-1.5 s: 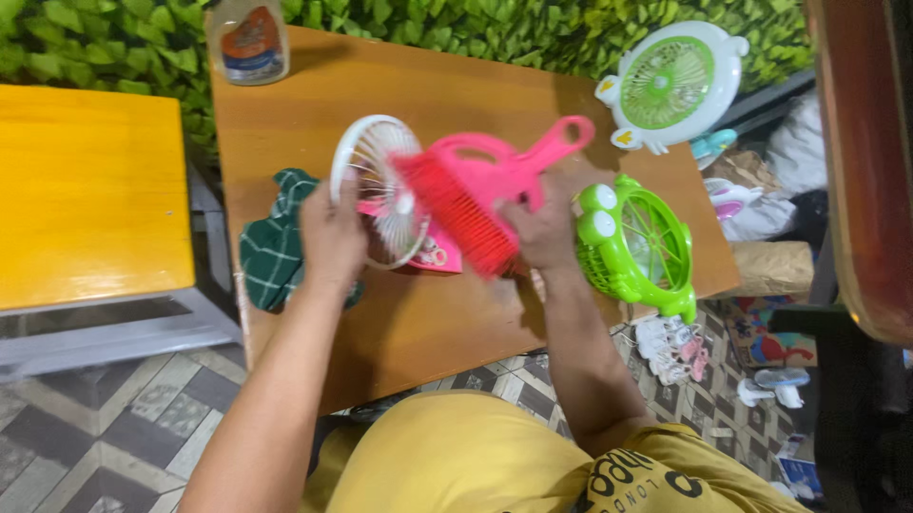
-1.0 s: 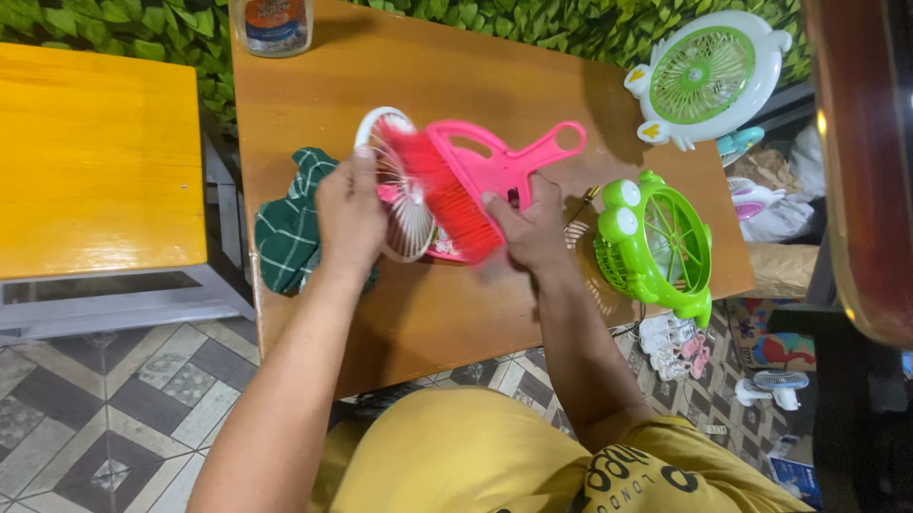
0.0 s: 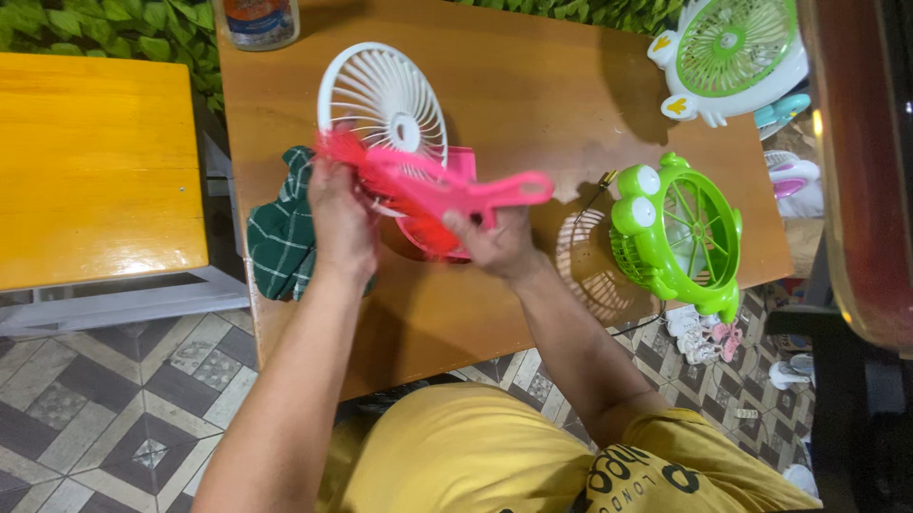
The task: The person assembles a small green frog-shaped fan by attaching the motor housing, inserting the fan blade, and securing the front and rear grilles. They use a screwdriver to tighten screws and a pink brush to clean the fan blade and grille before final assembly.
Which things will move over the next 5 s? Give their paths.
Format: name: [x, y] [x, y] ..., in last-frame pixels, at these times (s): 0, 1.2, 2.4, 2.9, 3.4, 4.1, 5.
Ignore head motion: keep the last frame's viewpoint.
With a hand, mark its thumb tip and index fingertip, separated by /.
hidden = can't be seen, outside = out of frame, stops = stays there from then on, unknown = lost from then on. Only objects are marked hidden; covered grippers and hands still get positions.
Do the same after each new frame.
white round fan grille: [382, 125] [395, 107] [380, 128] [392, 153] [401, 170] [387, 165] [369, 138]
pink hand brush: [421, 190] [466, 202] [497, 162] [491, 146] [504, 128] [482, 144] [481, 152]
left hand: [343, 154]/[351, 122] [341, 127]/[372, 116] [341, 138]/[340, 111] [359, 150]/[360, 132] [363, 159]/[370, 143] [372, 157]/[375, 137] [324, 136]/[329, 118]
right hand: [451, 209]/[445, 178] [487, 217]/[487, 186] [508, 180]/[518, 164] [515, 165]/[524, 138] [523, 148]/[529, 127] [494, 168]/[495, 154] [496, 177]/[500, 161]

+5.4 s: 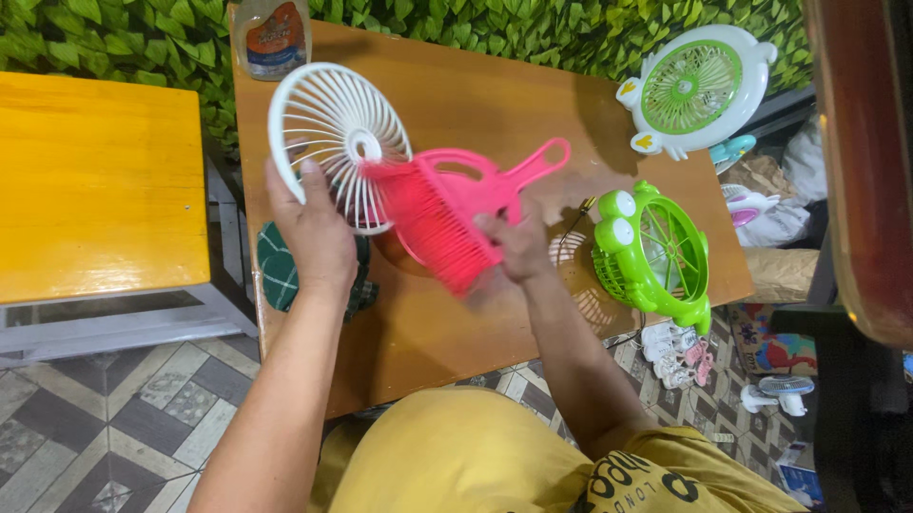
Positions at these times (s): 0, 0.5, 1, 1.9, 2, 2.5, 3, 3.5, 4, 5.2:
white round fan grille: [341, 147] [335, 136] [302, 140] [317, 136] [342, 143] [365, 173] [362, 138] [362, 138] [359, 142] [382, 169]
pink hand brush: [454, 208] [469, 168] [443, 208] [481, 151] [457, 156] [462, 142] [419, 157] [425, 171] [483, 156] [440, 162]
left hand: [309, 163]/[303, 143] [305, 163]/[299, 142] [278, 164]/[274, 147] [285, 156]/[280, 139] [310, 159]/[303, 140] [326, 158]/[341, 145] [334, 163]/[345, 141] [322, 163]/[338, 142] [292, 161]/[312, 143] [362, 188]/[367, 164]
right hand: [471, 209]/[468, 191] [479, 195]/[485, 193] [462, 218]/[461, 206] [481, 171]/[484, 159] [468, 177]/[471, 167] [478, 174]/[474, 168] [436, 180]/[438, 184] [444, 196]/[443, 177] [486, 176]/[493, 160] [452, 188]/[455, 196]

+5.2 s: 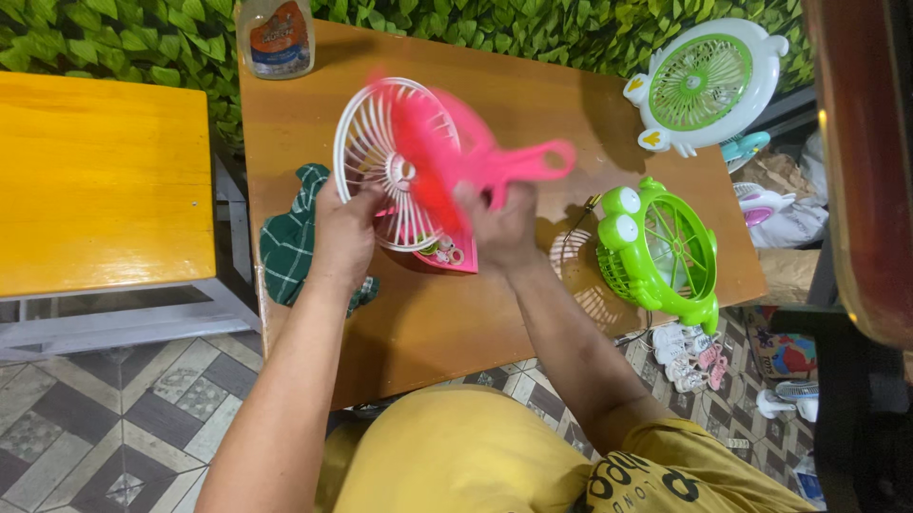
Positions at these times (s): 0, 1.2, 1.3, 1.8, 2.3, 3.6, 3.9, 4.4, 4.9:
white round fan grille: [395, 164] [382, 115] [368, 144] [361, 152] [344, 137] [327, 135] [363, 141] [521, 160] [591, 194]
pink hand brush: [454, 157] [404, 185] [426, 168] [441, 171] [439, 213] [450, 196] [506, 128] [520, 125] [520, 125]
left hand: [376, 183]/[381, 159] [283, 157]/[352, 129] [288, 146]/[349, 123] [272, 142]/[343, 123] [269, 147]/[325, 112] [259, 160]/[305, 115] [312, 150]/[356, 121] [539, 242]/[543, 170] [578, 206]/[572, 171]
right hand: [465, 183]/[467, 192] [436, 198]/[432, 171] [443, 190]/[448, 175] [465, 194]/[466, 182] [454, 215]/[459, 177] [478, 205]/[478, 169] [526, 130]/[513, 130] [639, 169]/[597, 143] [606, 231]/[644, 202]

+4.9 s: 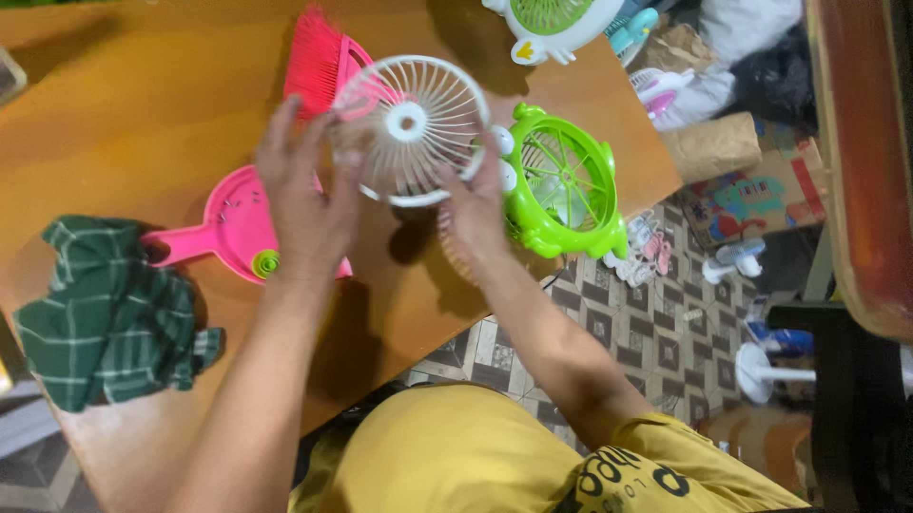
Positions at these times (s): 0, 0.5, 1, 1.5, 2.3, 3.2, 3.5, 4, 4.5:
white round fan grille: [411, 130] [368, 151] [358, 162] stops
green frog-shaped fan: [559, 182] [559, 182] [559, 182] [559, 182] [529, 179] stops
small white blade cap: [265, 232] [265, 232] [265, 232] [313, 207] [568, 165] [552, 171] stops
left hand: [363, 158]/[337, 116] [196, 243]/[180, 224] [214, 236]/[206, 217] [250, 233]/[239, 211] [528, 232]/[525, 188] [524, 241]/[521, 209] [525, 241]/[522, 209] [527, 240]/[524, 209] [524, 227]/[521, 194]
right hand: [439, 169]/[475, 122] [398, 180]/[424, 132] [296, 241]/[283, 216] [325, 209]/[314, 193] [573, 167]/[575, 154] [554, 170]/[557, 159] [555, 173]/[559, 160] [553, 173]/[556, 160] [582, 143]/[579, 134]

